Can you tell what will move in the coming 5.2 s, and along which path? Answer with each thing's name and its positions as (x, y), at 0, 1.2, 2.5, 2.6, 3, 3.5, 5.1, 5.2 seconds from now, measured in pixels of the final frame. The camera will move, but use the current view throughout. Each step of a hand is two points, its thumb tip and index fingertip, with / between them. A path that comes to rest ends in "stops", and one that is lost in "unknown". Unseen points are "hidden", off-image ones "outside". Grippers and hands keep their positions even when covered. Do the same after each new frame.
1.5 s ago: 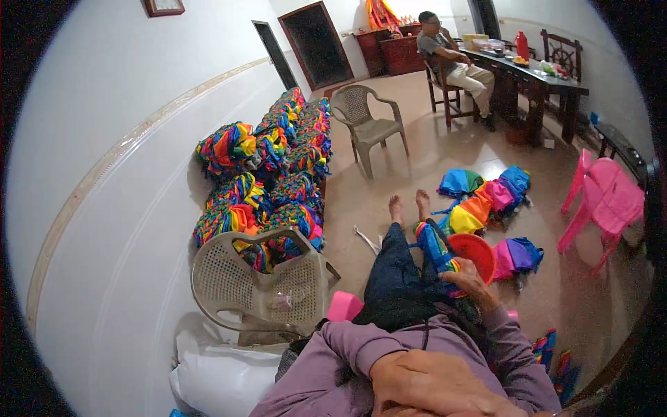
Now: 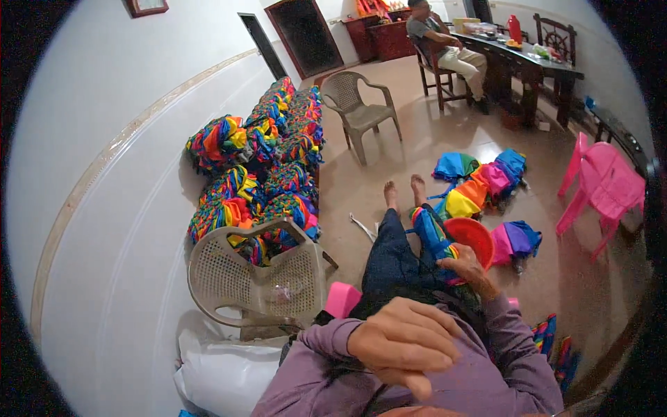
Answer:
folded rainbow umbrella: (436, 241) (444, 208) (409, 242) (409, 242) (411, 244) (413, 247) (416, 256) (415, 256)
left hand: (427, 384)/(448, 366) (407, 213)/(399, 195) (384, 204)/(398, 213) (386, 205)/(399, 212) (390, 205)/(391, 206) (393, 205)/(389, 203) (381, 202)/(395, 206) (382, 203)/(394, 207)
right hand: (440, 263)/(444, 257) (448, 240)/(452, 220) (421, 267)/(416, 251) (419, 267)/(417, 250) (422, 271)/(421, 253) (425, 273)/(420, 260) (422, 273)/(414, 261) (424, 273)/(414, 263)

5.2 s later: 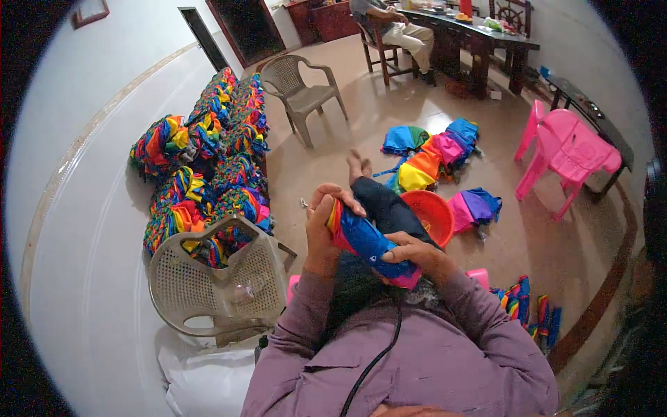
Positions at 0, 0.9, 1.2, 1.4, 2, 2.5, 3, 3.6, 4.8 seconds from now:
folded rainbow umbrella: (368, 242) (363, 238) (365, 234) (365, 233) (360, 229) (363, 226) (359, 228) (358, 229) (347, 221)
left hand: (323, 192)/(338, 195) (312, 186)/(324, 192) (313, 188)/(330, 185) (322, 188)/(342, 186) (329, 186)/(338, 192) (336, 186)/(343, 190) (334, 189)/(342, 197) (325, 186)/(339, 186) (314, 184)/(336, 194)
right hand: (380, 258)/(369, 247) (375, 266)/(368, 244) (381, 254)/(370, 242) (379, 247)/(368, 242) (371, 253)/(371, 216) (373, 250)/(374, 218) (375, 257)/(377, 221) (376, 253)/(368, 235) (366, 264)/(366, 225)

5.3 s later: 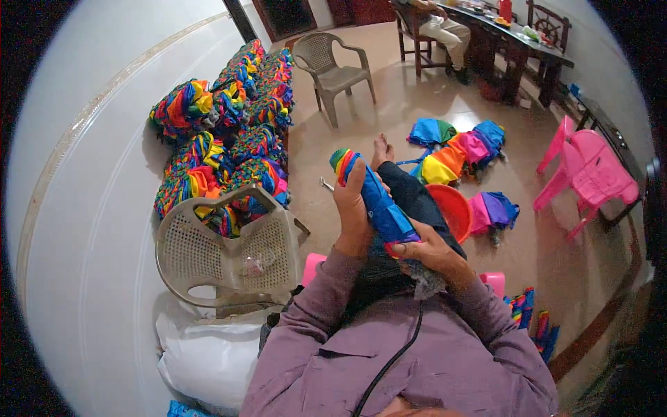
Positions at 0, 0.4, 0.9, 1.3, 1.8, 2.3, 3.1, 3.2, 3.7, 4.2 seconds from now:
folded rainbow umbrella: (378, 206) (377, 208) (368, 206) (369, 208) (366, 212) (367, 213) (375, 189) (374, 190) (376, 189) (379, 188)
left hand: (359, 164)/(369, 175) (356, 165)/(369, 179) (345, 163)/(354, 174) (341, 161)/(349, 171) (326, 159)/(334, 167) (318, 157)/(333, 166) (361, 168)/(379, 166) (362, 169)/(375, 164) (367, 173)/(373, 164) (378, 175)/(381, 155)
right hand: (391, 251)/(386, 231) (390, 249)/(386, 234) (386, 250)/(394, 211) (395, 249)/(396, 215) (394, 253)/(393, 219) (393, 256)/(391, 223) (396, 229)/(402, 195) (393, 231)/(397, 198) (389, 239)/(385, 215) (404, 234)/(393, 227)

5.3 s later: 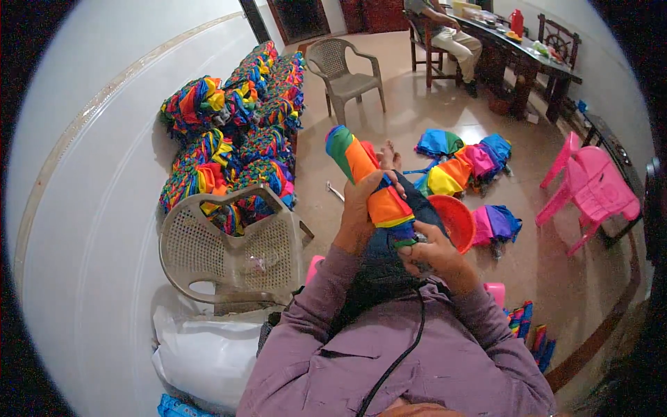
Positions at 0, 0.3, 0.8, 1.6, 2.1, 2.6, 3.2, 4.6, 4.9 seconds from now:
folded rainbow umbrella: (375, 188) (372, 188) (365, 184) (359, 185) (368, 183) (378, 178) (381, 177) (387, 182) (387, 181)
left hand: (377, 170)/(381, 159) (365, 172)/(380, 159) (355, 165)/(363, 165) (346, 165)/(362, 159) (362, 168)/(371, 160) (380, 181)/(382, 152) (396, 180)/(389, 162) (389, 177)/(386, 156) (383, 174)/(385, 156)
right hand: (403, 251)/(398, 238) (406, 254)/(397, 246) (392, 245)/(402, 227) (389, 247)/(392, 234) (392, 255)/(390, 236) (409, 251)/(396, 245) (396, 239)/(405, 215) (402, 238)/(401, 228) (402, 239)/(403, 233)

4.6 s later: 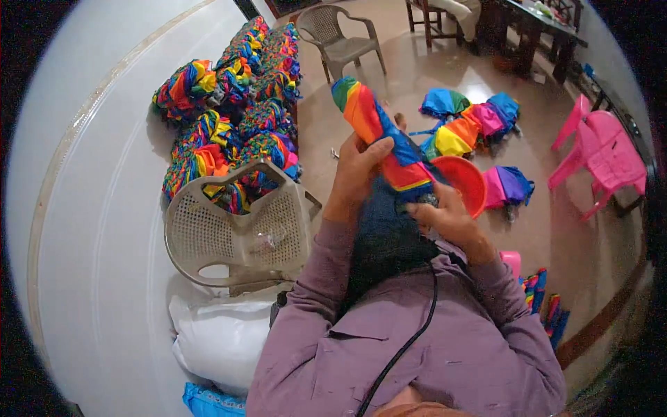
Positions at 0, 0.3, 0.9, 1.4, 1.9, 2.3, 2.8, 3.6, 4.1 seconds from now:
folded rainbow umbrella: (389, 146) (389, 145) (383, 145) (374, 152) (368, 151) (368, 152) (370, 152) (354, 166) (352, 171)
left hand: (391, 141)/(386, 118) (383, 138)/(385, 119) (357, 128)/(381, 119) (346, 142)/(387, 123) (350, 131)/(371, 136) (353, 131)/(369, 141) (350, 129)/(368, 138) (316, 123)/(324, 125) (301, 123)/(307, 124)
right hand: (409, 207)/(408, 195) (410, 208)/(411, 201) (413, 206)/(408, 203) (422, 204)/(409, 225) (397, 207)/(405, 196) (395, 216)/(408, 198) (396, 216)/(407, 199) (399, 218)/(405, 197) (399, 221)/(405, 203)

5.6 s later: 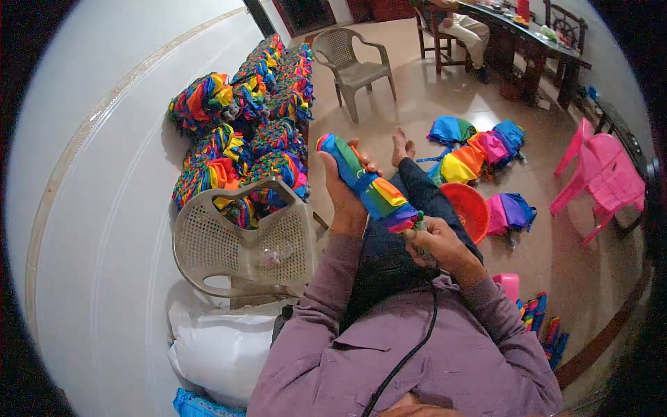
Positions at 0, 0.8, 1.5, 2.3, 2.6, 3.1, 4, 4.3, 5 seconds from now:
folded rainbow umbrella: (369, 186) (364, 183) (374, 183) (383, 188) (386, 182) (405, 170) (394, 170) stops
left hand: (314, 158)/(355, 141) (324, 150)/(348, 152) (340, 155)/(361, 163) (359, 153)/(373, 162) (357, 151)/(375, 155) (390, 164)/(407, 160) (401, 164)/(407, 163) (401, 164)/(405, 163) (398, 166)/(404, 157)
right hand: (406, 235)/(407, 237) (567, 266)/(573, 249) (413, 220)/(412, 185) (401, 238)/(400, 220) (403, 233)/(401, 225) (419, 219)/(413, 214) (408, 223)/(415, 197) (407, 224)/(417, 195) (409, 225)/(408, 207)

